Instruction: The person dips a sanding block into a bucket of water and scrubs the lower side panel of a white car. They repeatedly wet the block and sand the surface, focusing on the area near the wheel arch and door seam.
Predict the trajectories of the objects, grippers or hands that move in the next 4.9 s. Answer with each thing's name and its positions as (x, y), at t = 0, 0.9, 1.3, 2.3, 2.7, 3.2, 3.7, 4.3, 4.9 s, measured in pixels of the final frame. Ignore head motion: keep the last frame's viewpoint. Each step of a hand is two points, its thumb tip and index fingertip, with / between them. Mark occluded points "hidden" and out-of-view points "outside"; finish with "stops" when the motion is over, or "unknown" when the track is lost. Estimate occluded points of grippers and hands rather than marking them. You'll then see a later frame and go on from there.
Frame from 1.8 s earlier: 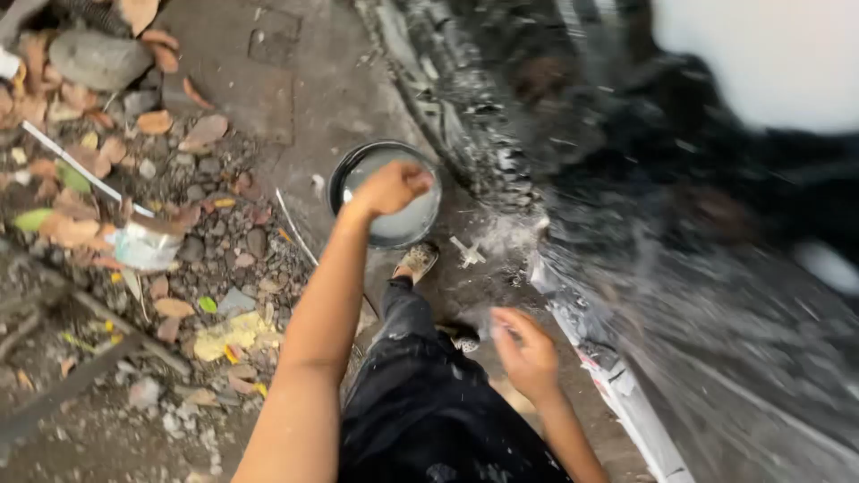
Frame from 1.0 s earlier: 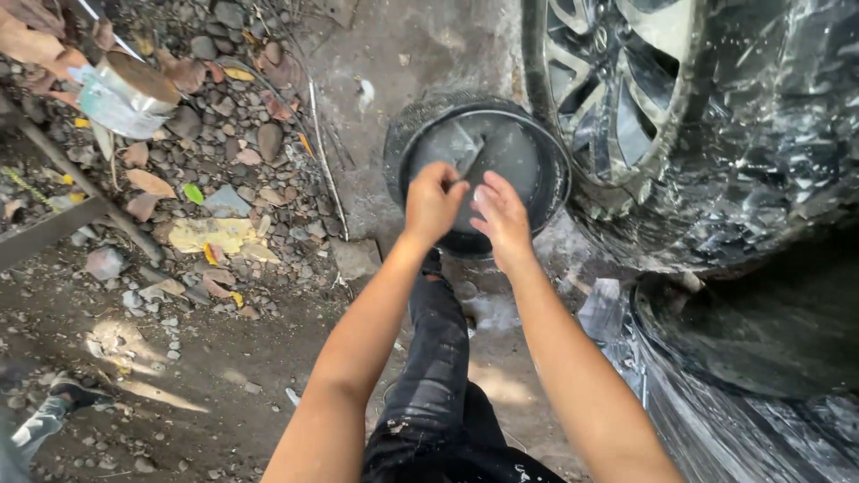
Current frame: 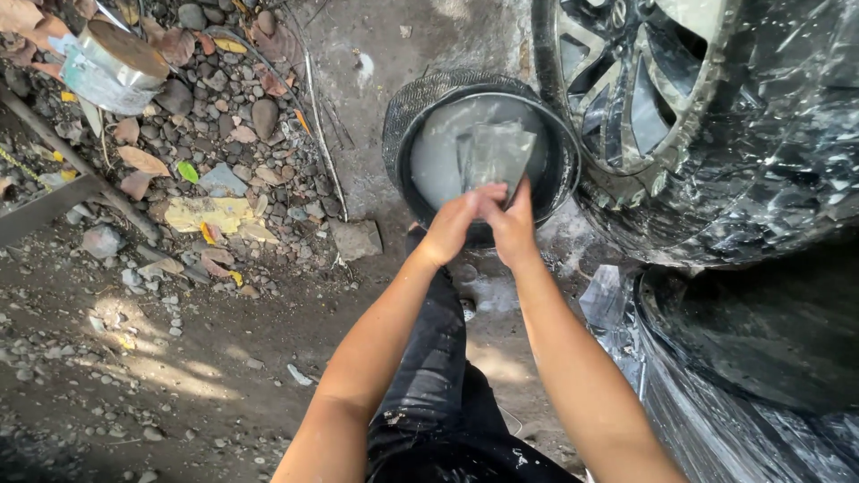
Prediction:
dark sandpaper piece: hidden hidden hidden hidden hidden hidden (487, 185) (508, 187) (569, 179)
dark sandpaper piece: hidden hidden (512, 166) (413, 154) (443, 163) (442, 144) (442, 144) hidden hidden
olive-backed sandpaper sheet: (497, 161) (543, 171) (561, 179) (542, 170) (558, 170) (539, 177) (531, 184) (526, 166) (520, 147)
left hand: (468, 193)/(497, 197) (479, 206)/(477, 192) (498, 172)/(505, 167) (386, 163)/(387, 157) (422, 163)/(429, 158) (474, 183)/(477, 169) (470, 193)/(475, 189) (475, 169)/(466, 161) (464, 144)/(451, 125)
right hand: (479, 198)/(500, 165) (548, 190)/(553, 171) (572, 197)/(583, 175) (561, 189)/(563, 170) (574, 189)/(581, 171) (561, 188)/(562, 170) (535, 197)/(527, 183) (519, 195)/(512, 169) (571, 195)/(578, 177)

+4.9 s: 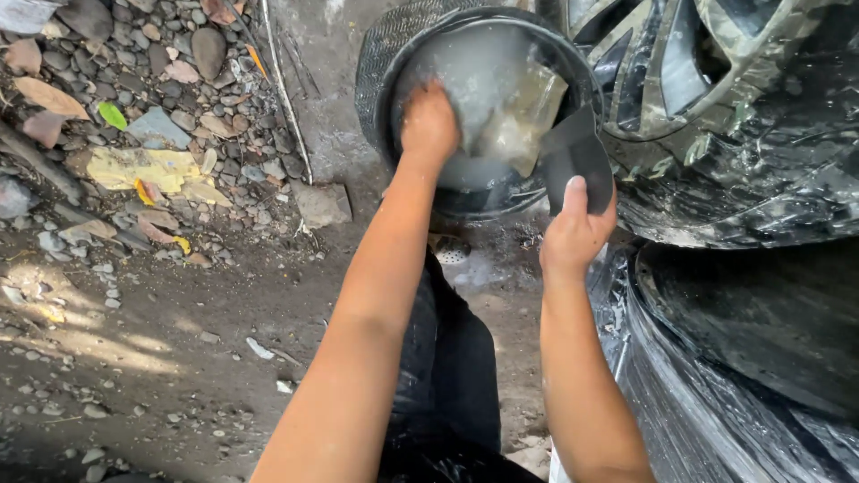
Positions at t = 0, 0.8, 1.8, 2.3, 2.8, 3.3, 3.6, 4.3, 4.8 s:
dark sandpaper piece: (577, 161) (579, 163) (628, 180) (630, 178) (421, 116) (506, 144) (694, 335) outside outside
olive-backed sandpaper sheet: (521, 121) (521, 121) (499, 87) (492, 75) (483, 103) stops
beige wet rag: hidden (478, 118) (530, 140) (522, 133) hidden hidden hidden hidden hidden
left hand: (452, 112)/(438, 90) (495, 128)/(500, 126) (505, 95)/(498, 91) (509, 106)/(504, 102) (423, 153)/(424, 111) (471, 160)/(486, 131) (724, 344)/(733, 326) outside outside
right hand: (578, 180)/(587, 159) (576, 179)/(590, 156) (573, 201)/(623, 161) (572, 195)/(622, 159) (498, 124)/(501, 98) (551, 140)/(548, 116) (723, 320)/(700, 335) outside outside

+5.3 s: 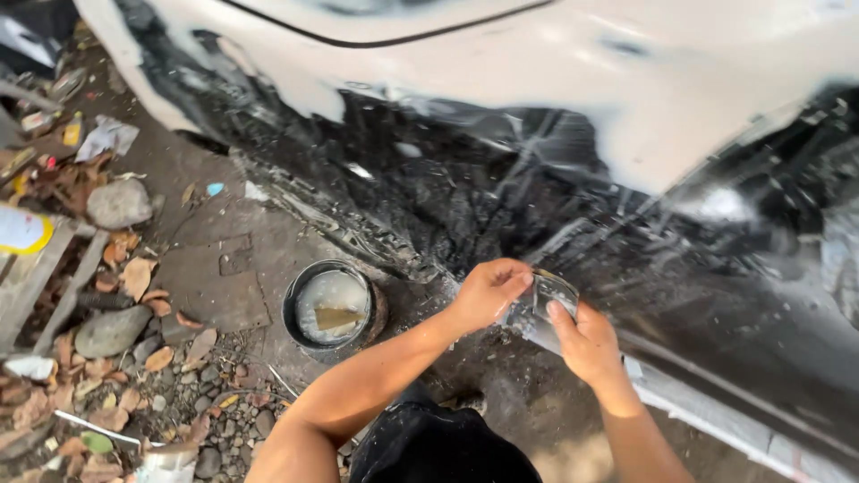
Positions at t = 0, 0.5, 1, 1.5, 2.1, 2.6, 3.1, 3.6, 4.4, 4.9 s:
dark sandpaper piece: (553, 298) (284, 276) (277, 382) (312, 341) (313, 340) (313, 339) (317, 337) (312, 335) (293, 304) (446, 291)
flat pale sanding block: hidden hidden hidden hidden hidden hidden hidden (323, 286) (326, 268) (477, 300)
left hand: (530, 278)/(534, 275) (269, 287)/(267, 288) (264, 393)/(264, 395) (303, 351)/(301, 350) (302, 348)/(303, 347) (303, 348)/(304, 347) (306, 346)/(306, 346) (300, 344)/(300, 343) (280, 313)/(282, 308) (427, 286)/(430, 285)
right hand: (553, 308)/(549, 299) (358, 300)/(355, 287) (344, 293)/(343, 284) (323, 295)/(326, 292) (342, 294)/(349, 303) (374, 301)/(375, 294) (360, 289)/(361, 288) (328, 272)/(329, 270) (339, 247)/(335, 243) (475, 308)/(485, 288)

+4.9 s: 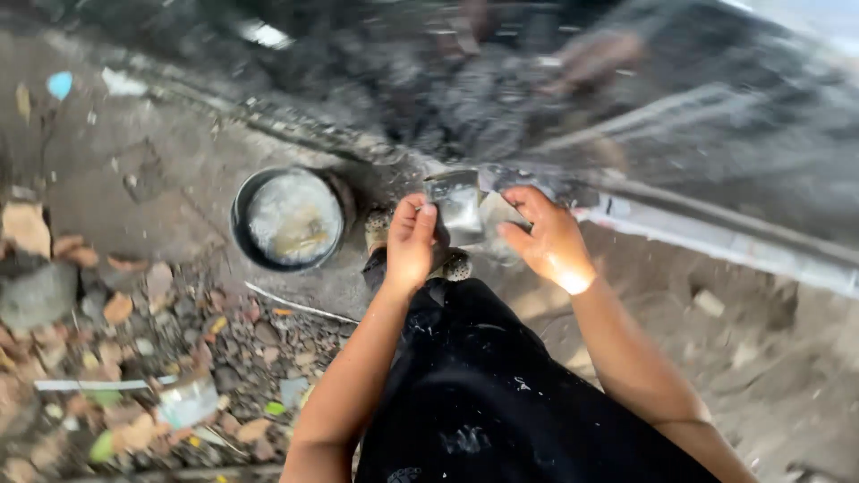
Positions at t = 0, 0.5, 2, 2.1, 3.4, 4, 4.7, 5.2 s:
dark sandpaper piece: (455, 208) (623, 233) outside outside outside outside outside outside
flat pale sanding block: (499, 215) (647, 230) outside outside outside outside outside outside
left hand: (430, 207)/(433, 204) (601, 223)/(606, 221) outside outside (829, 180)/(792, 205) (810, 157)/outside outside outside
right hand: (500, 227)/(508, 197) (673, 226)/(684, 208) outside outside outside outside outside outside

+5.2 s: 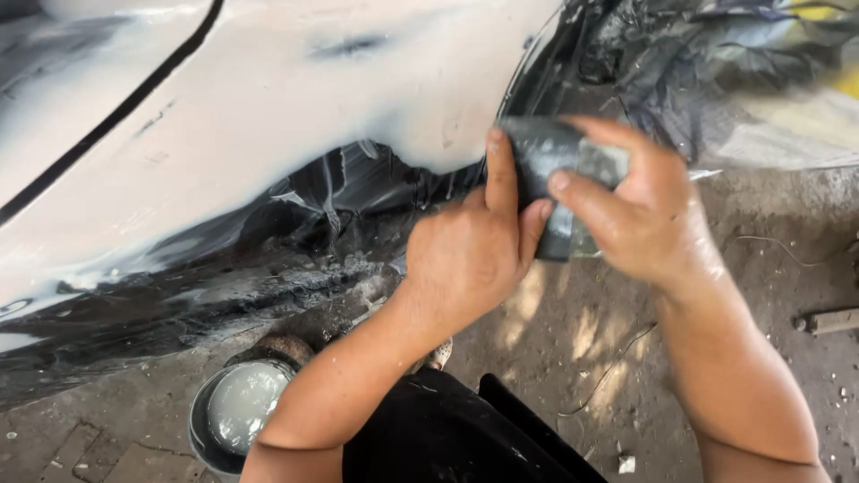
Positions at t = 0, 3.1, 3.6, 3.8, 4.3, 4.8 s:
dark sandpaper piece: (548, 181) (505, 321) (493, 345) (527, 322) (852, 62) (567, 97)
flat pale sanding block: (599, 168) (519, 321) (504, 353) (543, 371) (563, 268) (587, 144)
black car door with masking sheet: (725, 87) hidden (683, 355) stops
left hand: (542, 211)/(488, 136) (493, 320)/(504, 293) (490, 331)/(507, 317) (511, 297)/(532, 279) (743, 114)/(715, 114) (585, 235)/(590, 228)

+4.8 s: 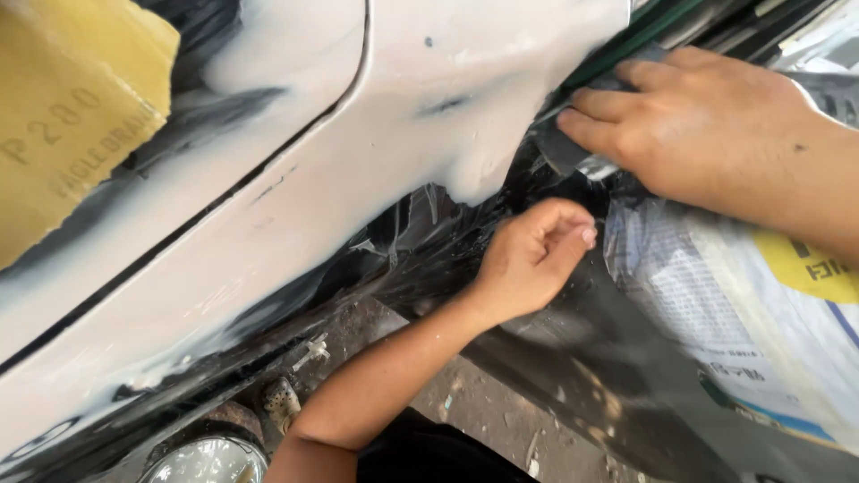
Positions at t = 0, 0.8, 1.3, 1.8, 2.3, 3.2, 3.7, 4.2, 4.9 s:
dark sandpaper piece: (577, 127) (532, 156) (595, 109) (617, 91) (581, 115) (525, 151) hidden hidden (514, 308)
flat pale sanding block: (597, 164) (542, 190) (565, 178) (625, 123) (593, 147) (543, 183) hidden hidden (550, 346)
left hand: (589, 236)/(589, 230) (543, 269)/(539, 263) (539, 275)/(535, 273) (533, 282)/(527, 281) (545, 280)/(542, 277) (549, 285)/(547, 277) (540, 255)/(534, 197) (537, 208)/(570, 157) (495, 258)/(500, 273)
right hand: (651, 136)/(594, 103) (591, 149)/(558, 130) (594, 151)/(563, 109) (657, 125)/(637, 84) (638, 112)/(568, 96) (576, 160)/(530, 149) unknown

